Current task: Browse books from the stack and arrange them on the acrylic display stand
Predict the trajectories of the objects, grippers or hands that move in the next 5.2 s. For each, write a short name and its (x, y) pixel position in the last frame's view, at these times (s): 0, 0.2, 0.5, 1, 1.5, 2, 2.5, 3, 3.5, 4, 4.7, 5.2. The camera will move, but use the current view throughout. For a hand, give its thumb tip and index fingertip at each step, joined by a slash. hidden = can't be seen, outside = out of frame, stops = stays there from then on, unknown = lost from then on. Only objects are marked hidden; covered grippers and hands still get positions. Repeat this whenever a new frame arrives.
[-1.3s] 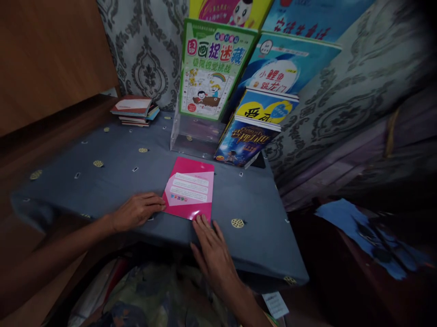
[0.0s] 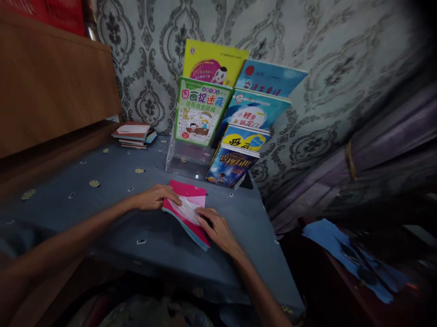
pink picture puzzle book: (187, 210) (194, 213) (202, 185) (174, 205) stops
left hand: (171, 203)/(182, 208) (175, 199)/(182, 201) (182, 174)/(189, 167) (169, 182)/(174, 177) (173, 185)/(179, 180) (173, 184)/(178, 179) (174, 184)/(179, 180) (177, 205)/(192, 208) (169, 215)/(187, 221) (154, 235)/(173, 244) (169, 185)/(176, 181) (145, 212)/(153, 208)
right hand: (199, 218)/(194, 212) (210, 228)/(200, 217) (221, 205)/(216, 202) unknown

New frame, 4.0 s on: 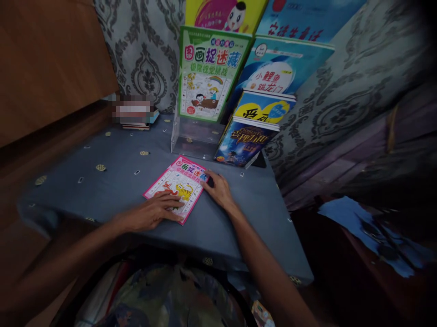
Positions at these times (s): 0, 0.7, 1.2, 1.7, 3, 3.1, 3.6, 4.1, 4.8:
pink picture puzzle book: (178, 188) (178, 188) (180, 188) (175, 188) (167, 174) stops
left hand: (163, 215)/(183, 223) (175, 166)/(182, 163) (153, 194)/(160, 190) (159, 187)/(159, 181) (190, 190)/(190, 180) (194, 189)/(192, 182) (197, 185)/(193, 181) (190, 167)/(194, 164) (188, 186)/(194, 183)

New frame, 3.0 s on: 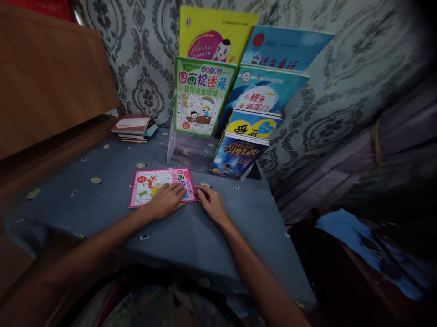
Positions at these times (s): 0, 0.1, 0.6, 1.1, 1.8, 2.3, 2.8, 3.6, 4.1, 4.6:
left hand: (185, 203)/(186, 193) (189, 202)/(188, 194) (192, 198)/(188, 194) (185, 180)/(189, 177) (183, 199)/(189, 195) (143, 180)/(148, 176) (136, 203)/(142, 180) (139, 203)/(146, 182) (170, 213)/(180, 200) (187, 180)/(192, 176)

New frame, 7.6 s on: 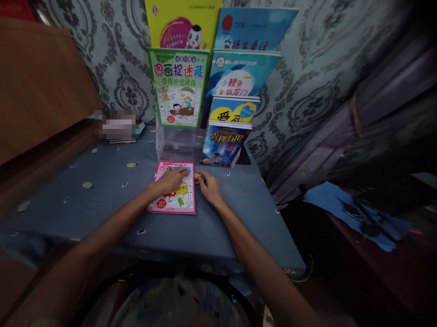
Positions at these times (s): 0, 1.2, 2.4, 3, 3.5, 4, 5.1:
pink picture puzzle book: (173, 187) (166, 189) (162, 185) (162, 186) (162, 185) (172, 188) (171, 189)
left hand: (181, 178)/(190, 174) (186, 195)/(183, 192) (188, 195)/(186, 194) (191, 198)/(192, 191) (153, 180)/(152, 174) (167, 201)/(165, 195) (184, 227)/(191, 211)
right hand: (199, 177)/(192, 172) (202, 176)/(196, 171) (200, 176)/(193, 174) (194, 180)/(189, 177) (187, 186)/(184, 188) (193, 182)/(190, 182) (189, 185)/(185, 183)

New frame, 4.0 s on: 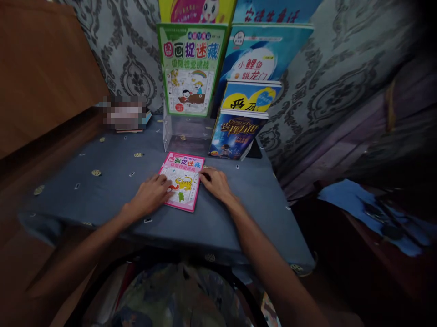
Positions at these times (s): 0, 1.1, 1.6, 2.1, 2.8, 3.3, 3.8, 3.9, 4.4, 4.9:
pink picture puzzle book: (179, 180) (177, 181) (177, 183) (172, 175) (175, 153) (168, 145) (177, 111) (179, 94) (189, 60) (186, 57)
left hand: (174, 192)/(171, 187) (190, 218)/(197, 203) (172, 169)/(171, 160) unknown
right hand: (200, 174)/(197, 174) (196, 177)/(192, 174) (179, 190)/(182, 175) (187, 178)/(194, 162) (194, 164)/(191, 161) (189, 146)/(185, 143) (200, 109)/(202, 94) (202, 100)/(207, 81) (210, 74)/(219, 45) unknown

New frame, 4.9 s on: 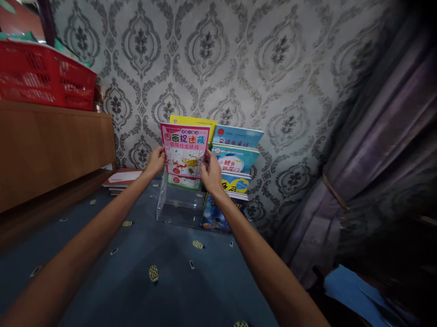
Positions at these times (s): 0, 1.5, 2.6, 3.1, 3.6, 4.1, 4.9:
pink picture puzzle book: (184, 153) (186, 164) stops
left hand: (164, 154)/(166, 154) (167, 159)/(169, 162) (167, 159)/(169, 164) stops

